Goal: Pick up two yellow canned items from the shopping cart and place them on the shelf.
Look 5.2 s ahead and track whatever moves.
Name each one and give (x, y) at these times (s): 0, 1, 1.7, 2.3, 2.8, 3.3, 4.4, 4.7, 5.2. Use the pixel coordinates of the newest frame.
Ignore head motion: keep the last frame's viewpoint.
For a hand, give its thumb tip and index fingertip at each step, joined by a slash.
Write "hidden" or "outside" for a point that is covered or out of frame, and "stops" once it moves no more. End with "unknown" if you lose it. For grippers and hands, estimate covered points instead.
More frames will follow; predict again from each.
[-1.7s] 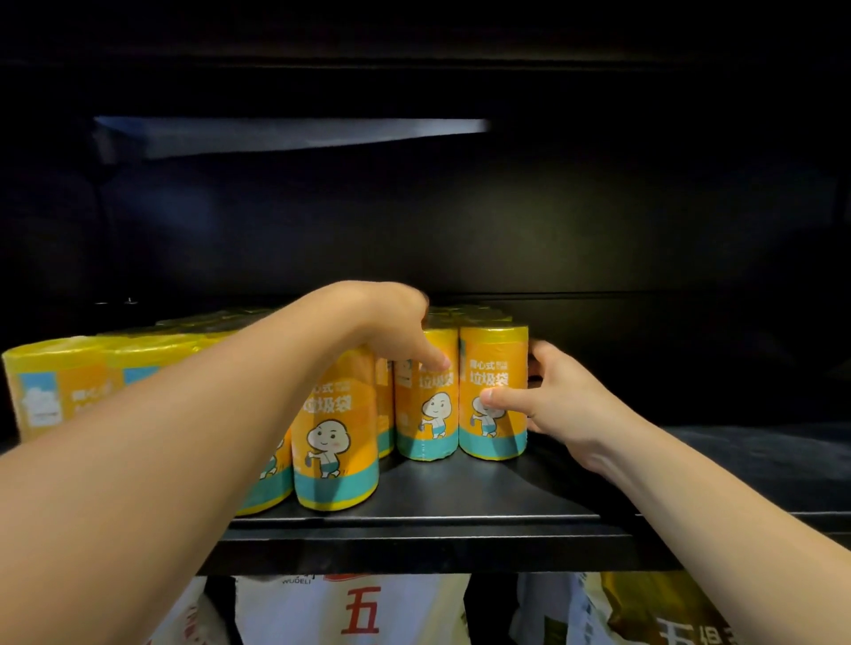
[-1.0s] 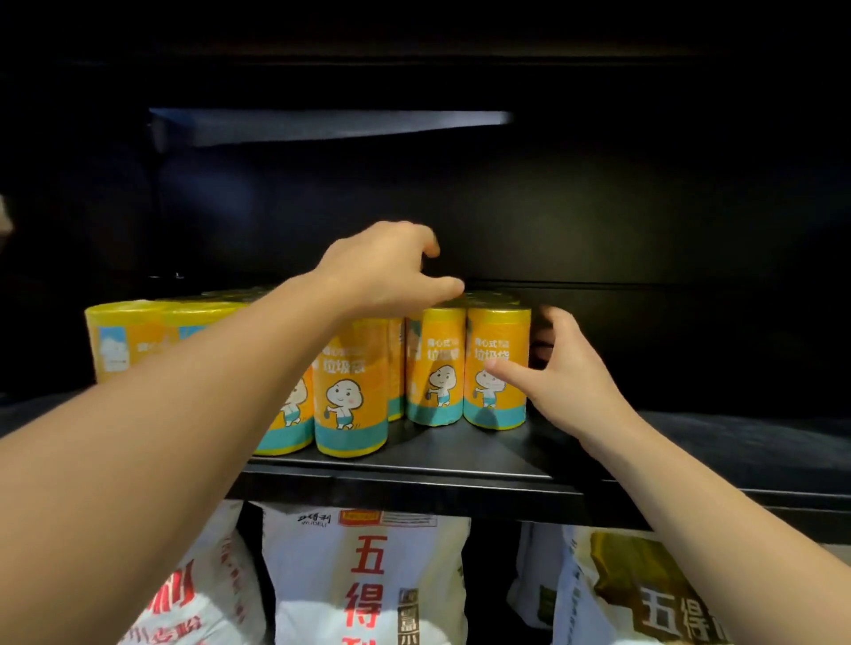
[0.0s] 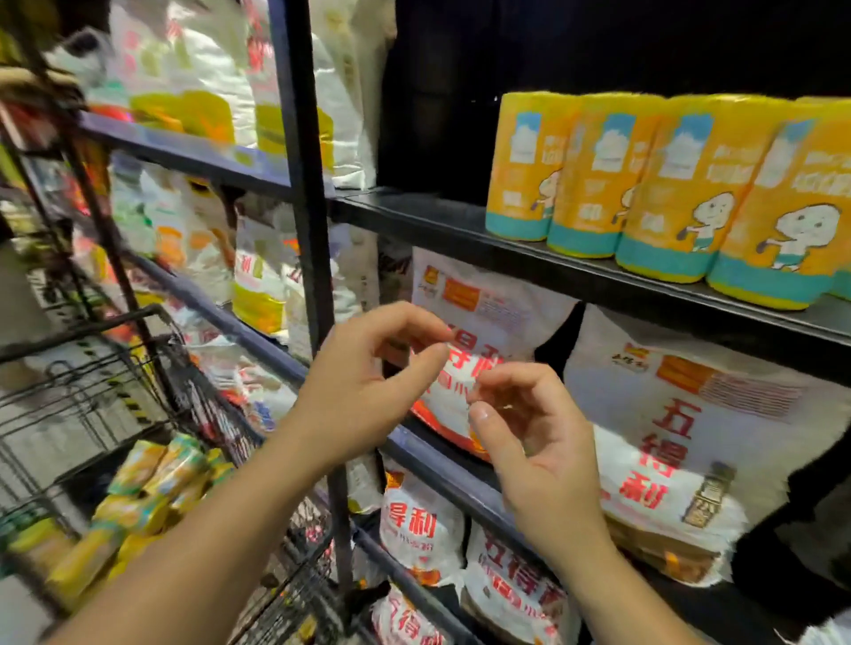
yellow and teal cylindrical pack: hidden (84, 557) (84, 557) (93, 547) (94, 539) (115, 532) (73, 447) (133, 409) (259, 356)
yellow and teal cylindrical pack: hidden (205, 552) (205, 552) (203, 551) (202, 550) (209, 538) (184, 428) (220, 407) (333, 366)
left hand: (446, 346)/(458, 342) (103, 555)/(99, 555) (107, 556)/(80, 556) (79, 571)/(48, 562) (112, 536)/(74, 555) (122, 530)/(89, 528) (73, 401)/(51, 408) (117, 359)/(128, 370) (247, 326)/(261, 316)
right hand: (467, 402)/(473, 386) (172, 517)/(165, 509) (202, 548)/(213, 542) (196, 573)/(221, 560) (191, 567)/(224, 554) (202, 552)/(225, 533) (178, 415)/(196, 400) (214, 377)/(232, 365) (337, 328)/(347, 318)

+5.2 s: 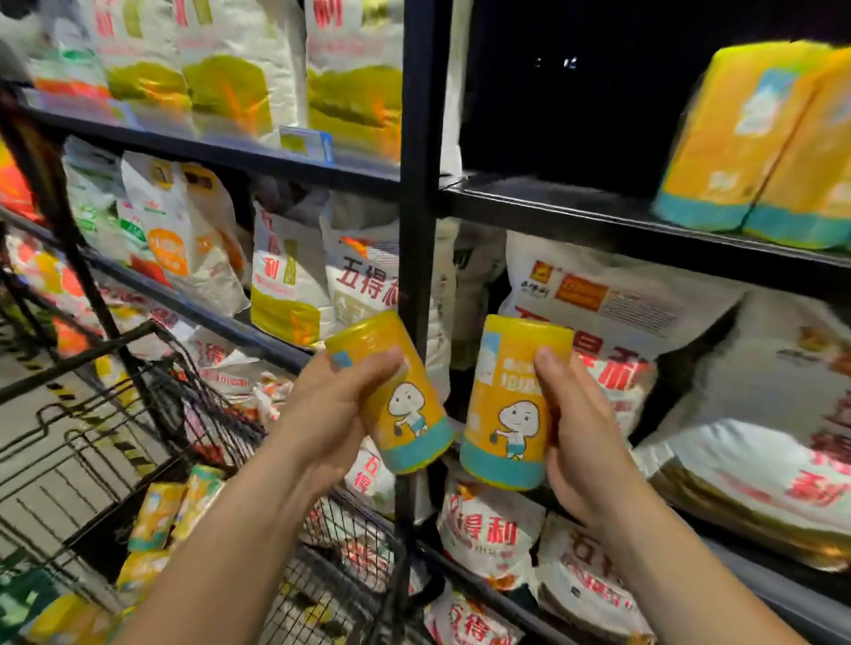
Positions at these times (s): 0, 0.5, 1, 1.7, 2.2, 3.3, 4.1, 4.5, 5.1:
yellow and teal cylindrical pack: (392, 392) (734, 353) outside outside outside outside outside hidden hidden
yellow and teal cylindrical pack: (516, 402) outside outside outside outside outside outside hidden hidden
left hand: (400, 362)/(393, 343) (803, 305)/(704, 278) outside outside outside outside outside (508, 455)/(481, 414) (220, 604)/(200, 599)
right hand: (536, 358)/(513, 339) outside outside outside outside outside outside (556, 473)/(567, 437) (318, 539)/(321, 517)

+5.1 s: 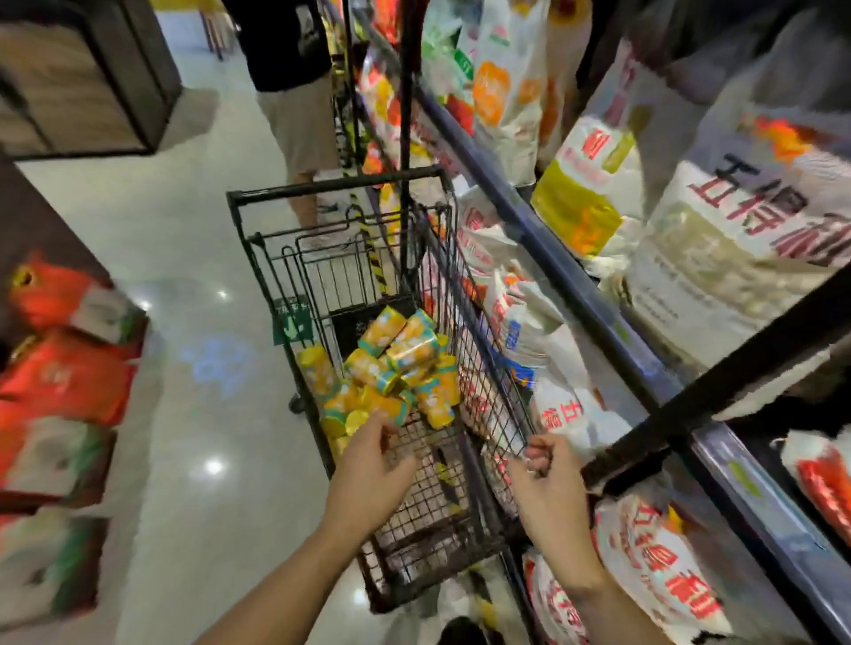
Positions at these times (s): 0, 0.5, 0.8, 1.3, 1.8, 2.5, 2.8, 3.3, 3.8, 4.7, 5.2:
yellow and teal cylindrical pack: (371, 371) (371, 371) (371, 371) (368, 372) (370, 377) (378, 389) (377, 390) (394, 378) (583, 340) hidden hidden
yellow and teal cylindrical pack: (414, 351) (414, 351) (414, 351) (404, 355) (408, 359) (433, 374) (452, 379) (501, 407) (743, 446) hidden hidden
left hand: (413, 452)/(403, 438) (381, 415)/(372, 415) (368, 390)/(361, 393) (369, 361)/(364, 370) (376, 353)/(366, 373) (390, 369)/(368, 370) (396, 374)/(374, 368) (409, 375)/(400, 353) (645, 328)/(615, 294) unknown
right hand: (509, 460)/(523, 444) (438, 394)/(446, 394) (418, 359)/(427, 354) (408, 365)/(401, 341) (411, 374)/(414, 346) (417, 386)/(440, 364) (427, 389)/(457, 361) (478, 391)/(499, 380) (748, 454)/(733, 395) unknown

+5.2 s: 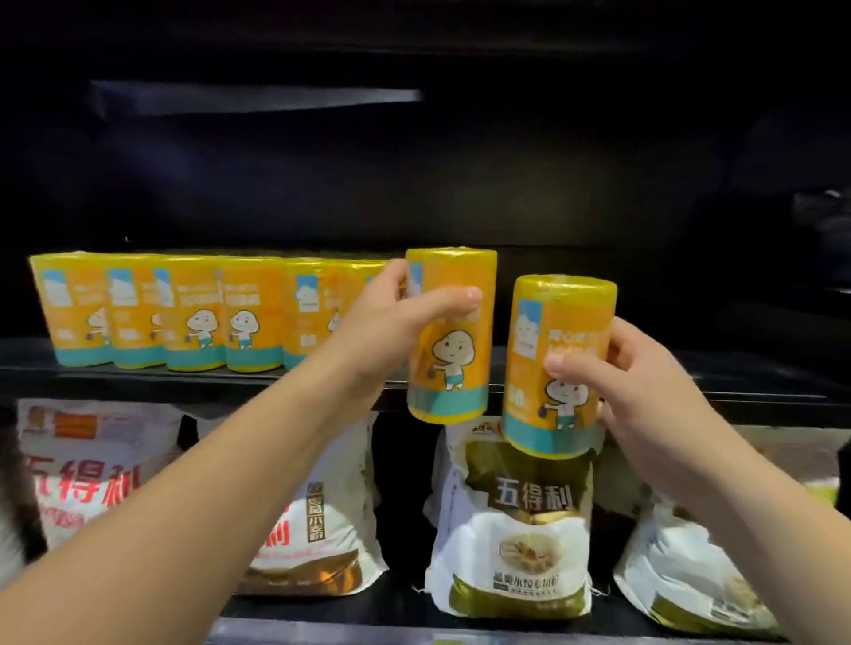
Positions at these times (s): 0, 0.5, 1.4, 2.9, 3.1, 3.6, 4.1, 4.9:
yellow and teal cylindrical pack: (449, 334) (494, 256) (444, 262) (434, 283) (434, 285) (434, 285) (434, 285) hidden
yellow and teal cylindrical pack: (557, 366) (582, 284) (485, 263) (468, 275) (468, 275) (468, 275) (468, 275) hidden
left hand: (479, 295)/(458, 281) (521, 228)/(493, 215) (457, 253)/(450, 238) (437, 269)/(434, 257) (438, 261)/(438, 242) (434, 222)/(430, 208) (392, 296)/(395, 273) outside
right hand: (538, 361)/(543, 326) (555, 286)/(571, 264) (475, 275)/(485, 263) (450, 292)/(470, 277) (461, 286)/(473, 276) (481, 271)/(497, 256) (437, 304)/(440, 282) outside

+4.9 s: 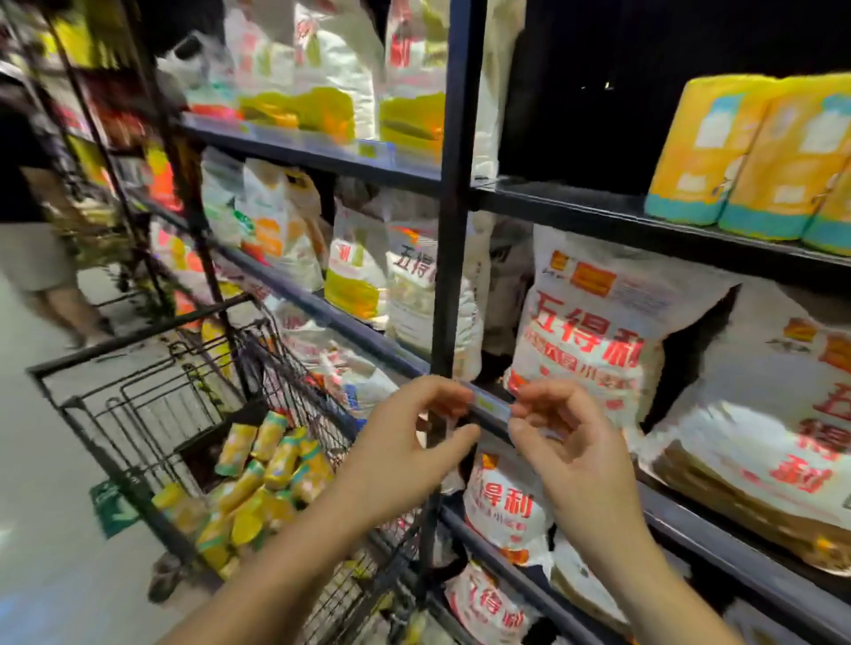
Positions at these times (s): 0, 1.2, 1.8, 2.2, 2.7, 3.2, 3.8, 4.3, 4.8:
yellow and teal cylindrical pack: hidden (233, 483) (243, 517) (247, 520) (242, 507) (252, 474) (284, 455) (358, 408) (559, 383)
yellow and teal cylindrical pack: hidden (253, 471) (253, 502) (258, 505) (275, 475) (293, 432) (347, 417) (439, 394) (687, 416)
left hand: (476, 425)/(477, 401) (251, 495)/(240, 499) (264, 529)/(227, 518) (267, 526)/(237, 517) (250, 512)/(228, 510) (248, 465)/(229, 465) (256, 431)/(252, 447) (346, 417)/(356, 421) (587, 427)/(566, 390)
right hand: (508, 426)/(514, 402) (285, 468)/(285, 457) (259, 516)/(255, 483) (258, 519)/(261, 495) (270, 487)/(282, 465) (285, 442)/(304, 418) (343, 422)/(361, 397) (436, 391)/(461, 367) (680, 397)/(677, 375)

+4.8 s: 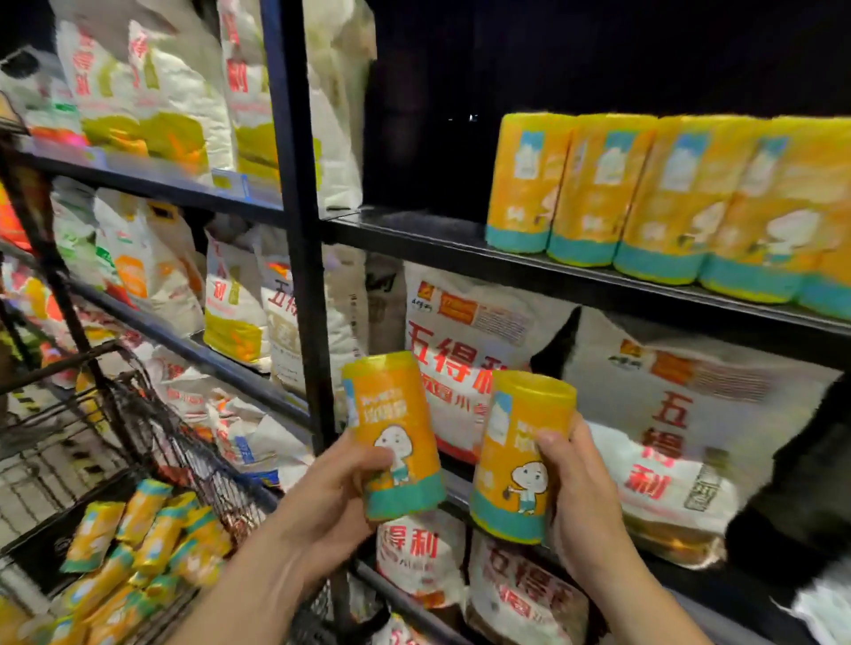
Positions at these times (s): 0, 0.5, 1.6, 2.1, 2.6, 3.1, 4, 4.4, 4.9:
yellow and teal cylindrical pack: (394, 435) (827, 471) outside outside outside outside outside stops
yellow and teal cylindrical pack: (523, 456) outside hidden outside outside outside outside outside outside
left hand: (406, 491)/(419, 435) outside/(788, 413) outside outside outside outside outside outside outside
right hand: (528, 430)/(524, 406) outside unknown

